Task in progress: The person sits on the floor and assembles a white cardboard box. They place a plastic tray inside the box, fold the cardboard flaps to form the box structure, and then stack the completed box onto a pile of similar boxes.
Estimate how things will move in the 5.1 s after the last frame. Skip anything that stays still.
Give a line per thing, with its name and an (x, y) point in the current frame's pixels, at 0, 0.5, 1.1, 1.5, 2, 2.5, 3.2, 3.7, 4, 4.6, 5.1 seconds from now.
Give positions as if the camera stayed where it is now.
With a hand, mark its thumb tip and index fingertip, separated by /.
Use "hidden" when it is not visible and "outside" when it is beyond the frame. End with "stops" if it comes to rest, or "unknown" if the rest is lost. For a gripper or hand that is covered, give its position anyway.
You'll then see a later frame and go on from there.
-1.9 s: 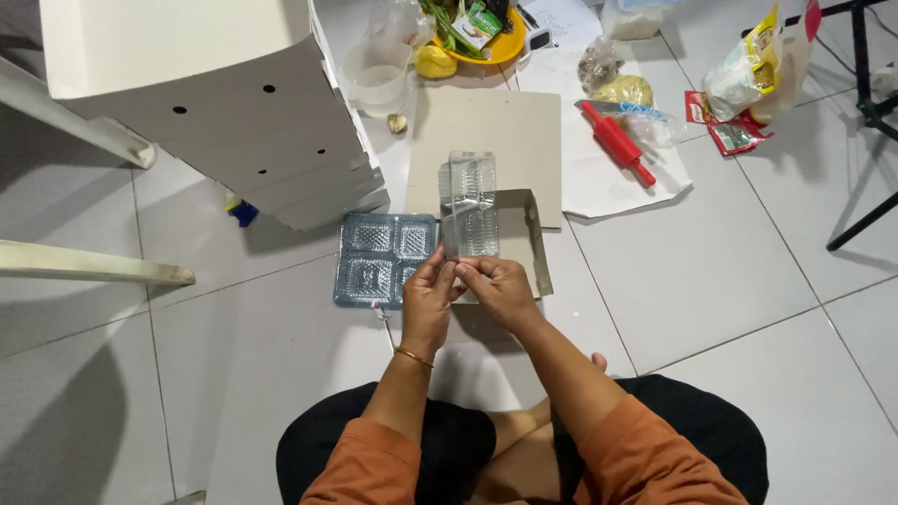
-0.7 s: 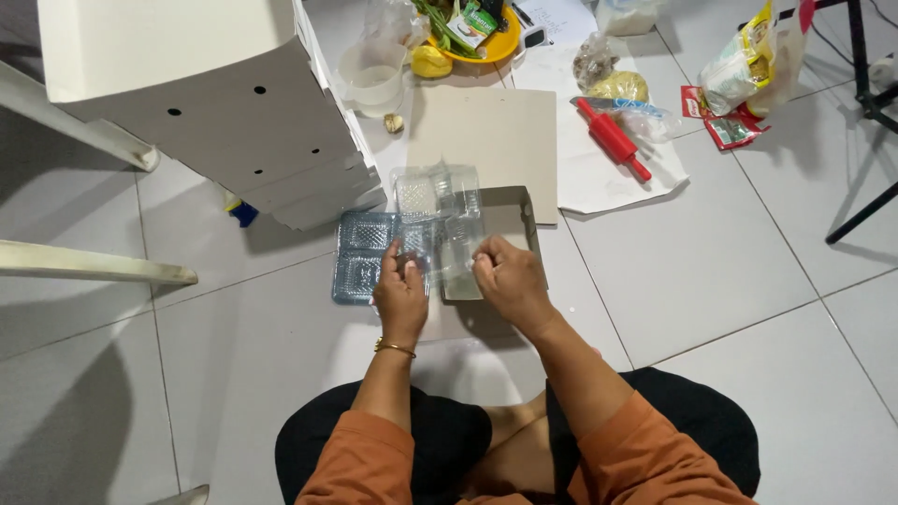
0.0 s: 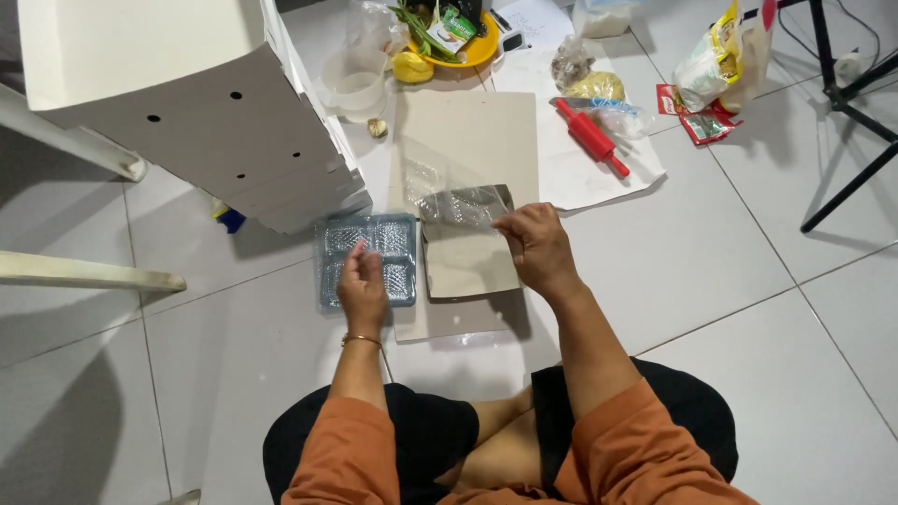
clear plastic compartment tray: (452, 194) (462, 225) (468, 225) (469, 226) (471, 243) (464, 241) (465, 246) (467, 243) (469, 242) (474, 185) (459, 191)
open folded cardboard box: (470, 241) (470, 241) (470, 241) (470, 241) (469, 239) (466, 236) (470, 238) (469, 236) (473, 236) (477, 180) (459, 183)
stack of bluish plastic trays: (368, 261) (368, 261) (368, 261) (368, 261) (368, 261) (368, 261) (368, 261) (368, 261) (366, 258) (326, 274) (326, 274)
left hand: (377, 256)/(364, 244) (420, 258)/(417, 237) (436, 258)/(419, 231) (431, 259)/(426, 250) (436, 270)/(424, 251) (436, 275)/(416, 248) (439, 282)/(418, 251) (413, 260)/(415, 251) (419, 282)/(401, 251) (452, 312)/(446, 276) (458, 342)/(459, 303)
right hand: (503, 226)/(493, 226) (494, 253)/(505, 220) (522, 236)/(529, 216) (524, 238)/(528, 223) (520, 253)/(525, 230) (484, 246)/(483, 215) (467, 253)/(457, 244) (427, 268)/(434, 237) (431, 275)/(440, 259) (451, 235)/(446, 236) (455, 266)/(451, 244)

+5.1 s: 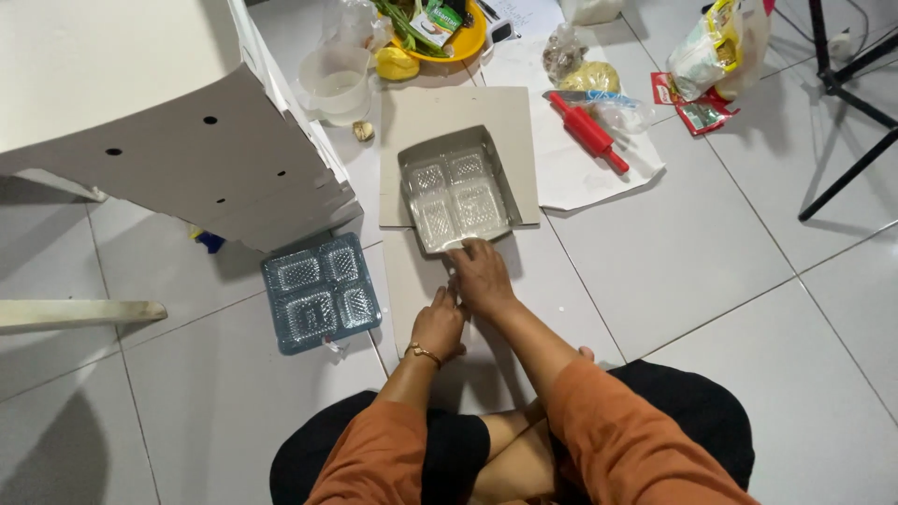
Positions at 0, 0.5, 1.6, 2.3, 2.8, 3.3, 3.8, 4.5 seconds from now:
clear plastic compartment tray: (456, 198) (460, 230) (442, 178) stops
open folded cardboard box: (456, 189) (462, 224) (444, 171) stops
flat white cardboard box blank: (442, 292) (442, 292) (462, 320) (461, 320) (461, 324) (461, 311) (471, 321) (626, 481)
left hand: (463, 354)/(461, 313) (456, 338)/(463, 314) (459, 328)/(459, 326) (443, 346)/(442, 327) (439, 339)/(441, 339) (433, 329)/(437, 331) (413, 310)/(413, 302) (444, 269)/(429, 273)
right hand: (455, 275)/(450, 252) (481, 271)/(477, 269) (479, 335)/(476, 329) (482, 339)/(482, 330) (483, 330)/(484, 327) (484, 320)/(484, 321) (488, 285)/(488, 280) (491, 271)/(503, 226)

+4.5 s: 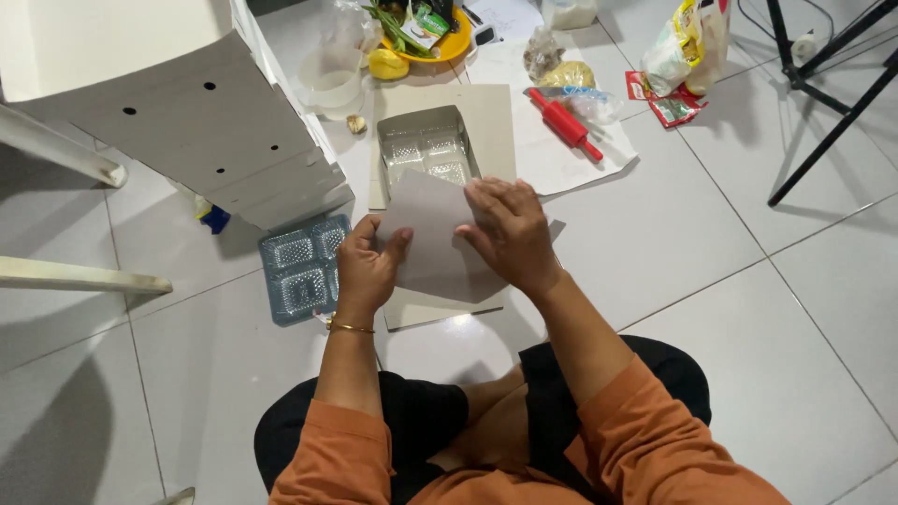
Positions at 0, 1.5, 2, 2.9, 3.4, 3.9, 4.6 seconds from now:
flat white cardboard box blank: (449, 241) (417, 218) (428, 224) (440, 242) (444, 249) (439, 250) (432, 245)
left hand: (414, 229)/(402, 234) (413, 252)/(398, 257) (412, 244)/(389, 244) (385, 231)/(386, 233) (373, 217)/(373, 225) (380, 212)/(373, 210) (437, 214)/(435, 210)
right hand: (455, 229)/(464, 188) (430, 240)/(429, 217) (438, 235)/(438, 225) (435, 233)/(445, 229) (480, 234)/(503, 170) (508, 218)/(506, 219) (451, 206)/(459, 209)

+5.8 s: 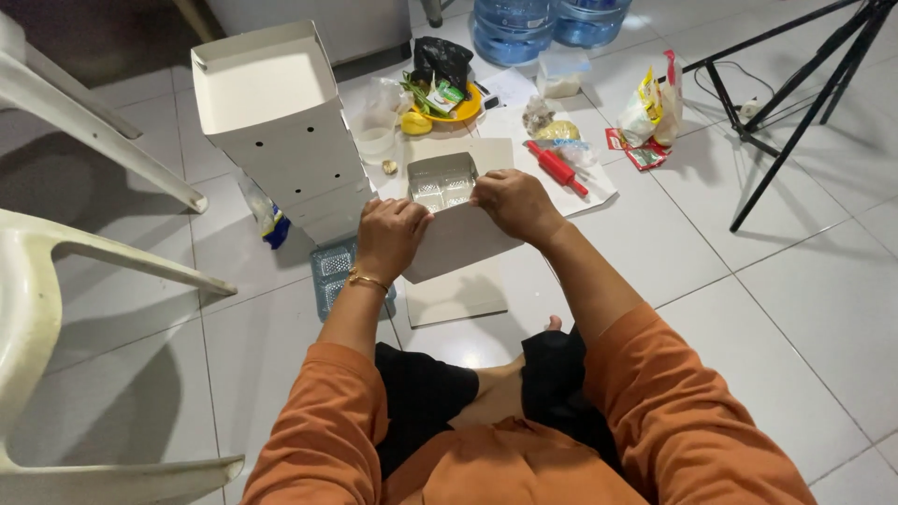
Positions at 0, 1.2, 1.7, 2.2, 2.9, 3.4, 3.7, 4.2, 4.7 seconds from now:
flat white cardboard box blank: (456, 238) (432, 188) (430, 194) (445, 247) (457, 248) (459, 254) (454, 255) (444, 242) (442, 236)
left hand: (430, 214)/(424, 216) (391, 245)/(398, 258) (409, 259)/(416, 265) (420, 224)/(354, 169) (428, 228)/(412, 202) (430, 231)/(413, 218) (432, 231)/(420, 206) (406, 210)/(400, 209) (371, 197)/(375, 206)
right hand: (472, 199)/(480, 200) (457, 204)/(499, 180) (450, 199)/(488, 160) (448, 236)/(447, 174) (449, 227)/(453, 188) (448, 232)/(452, 216) (446, 239)/(454, 237) (455, 214)/(461, 211) (483, 205)/(488, 146)

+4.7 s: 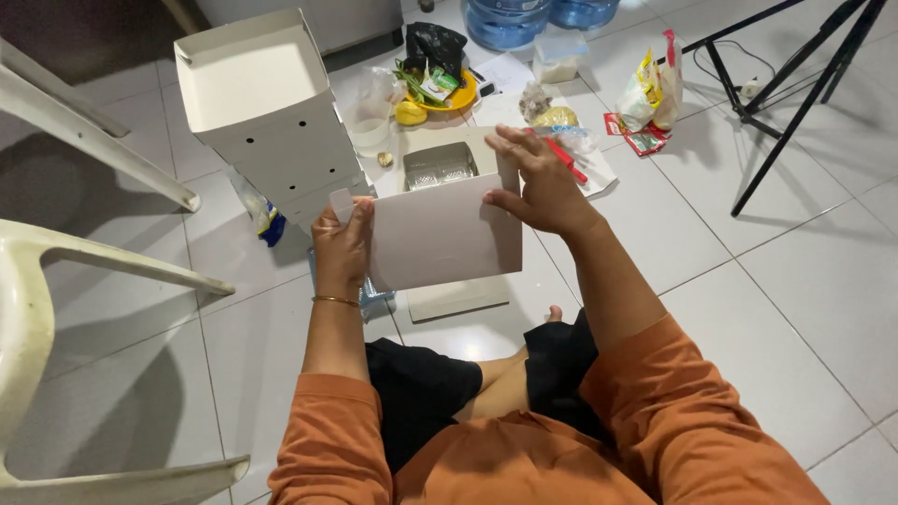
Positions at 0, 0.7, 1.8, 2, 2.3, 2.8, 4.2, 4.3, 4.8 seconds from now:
flat white cardboard box blank: (442, 233) (443, 214) (472, 242) (474, 245) (473, 248) (463, 246) (442, 190) (442, 194) (443, 246)
left hand: (367, 194)/(372, 204) (349, 209)/(363, 208) (428, 238)/(409, 228) (419, 229)/(405, 216) (398, 204)/(398, 200) (419, 225)/(401, 188) (414, 235)/(421, 237) (416, 235)/(423, 239) (434, 297)/(434, 301)
right hand: (483, 200)/(486, 138) (486, 198)/(524, 136) (509, 210)/(514, 200) (504, 199)/(512, 186) (516, 169)/(516, 150) (487, 210)/(494, 146) (496, 210)/(500, 220) (491, 215)/(497, 224) (481, 281)/(484, 285)

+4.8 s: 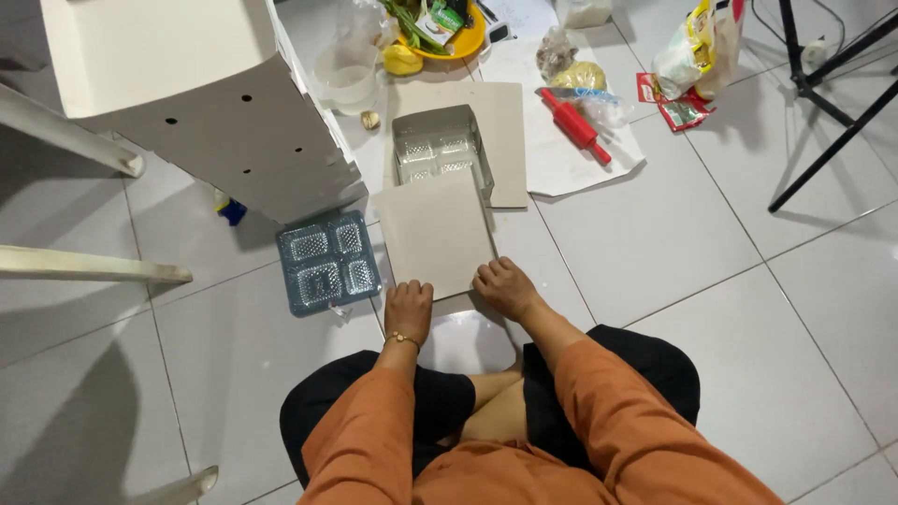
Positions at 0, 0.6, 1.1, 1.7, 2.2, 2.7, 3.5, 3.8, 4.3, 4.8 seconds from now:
flat white cardboard box blank: (438, 236) (448, 254) (443, 248) (443, 244) (441, 239) (442, 240) (417, 239) (452, 233) (476, 228) (445, 262)
left hand: (425, 294)/(425, 298) (449, 316)/(452, 314) (439, 308)/(440, 303) (439, 296)/(437, 297) (436, 284)/(420, 278) (459, 298)/(469, 278) (473, 227)/(437, 210) (437, 248)/(437, 238) (423, 264)/(415, 243) (426, 309)/(426, 314)
right hand: (480, 279)/(484, 285) (475, 317)/(478, 303) (478, 309)/(481, 298) (480, 286)/(482, 285) (475, 272)/(486, 265) (479, 272)/(498, 255) (469, 287)/(475, 286) (471, 299)/(493, 264) (488, 252)/(506, 264) (469, 310)/(472, 305)

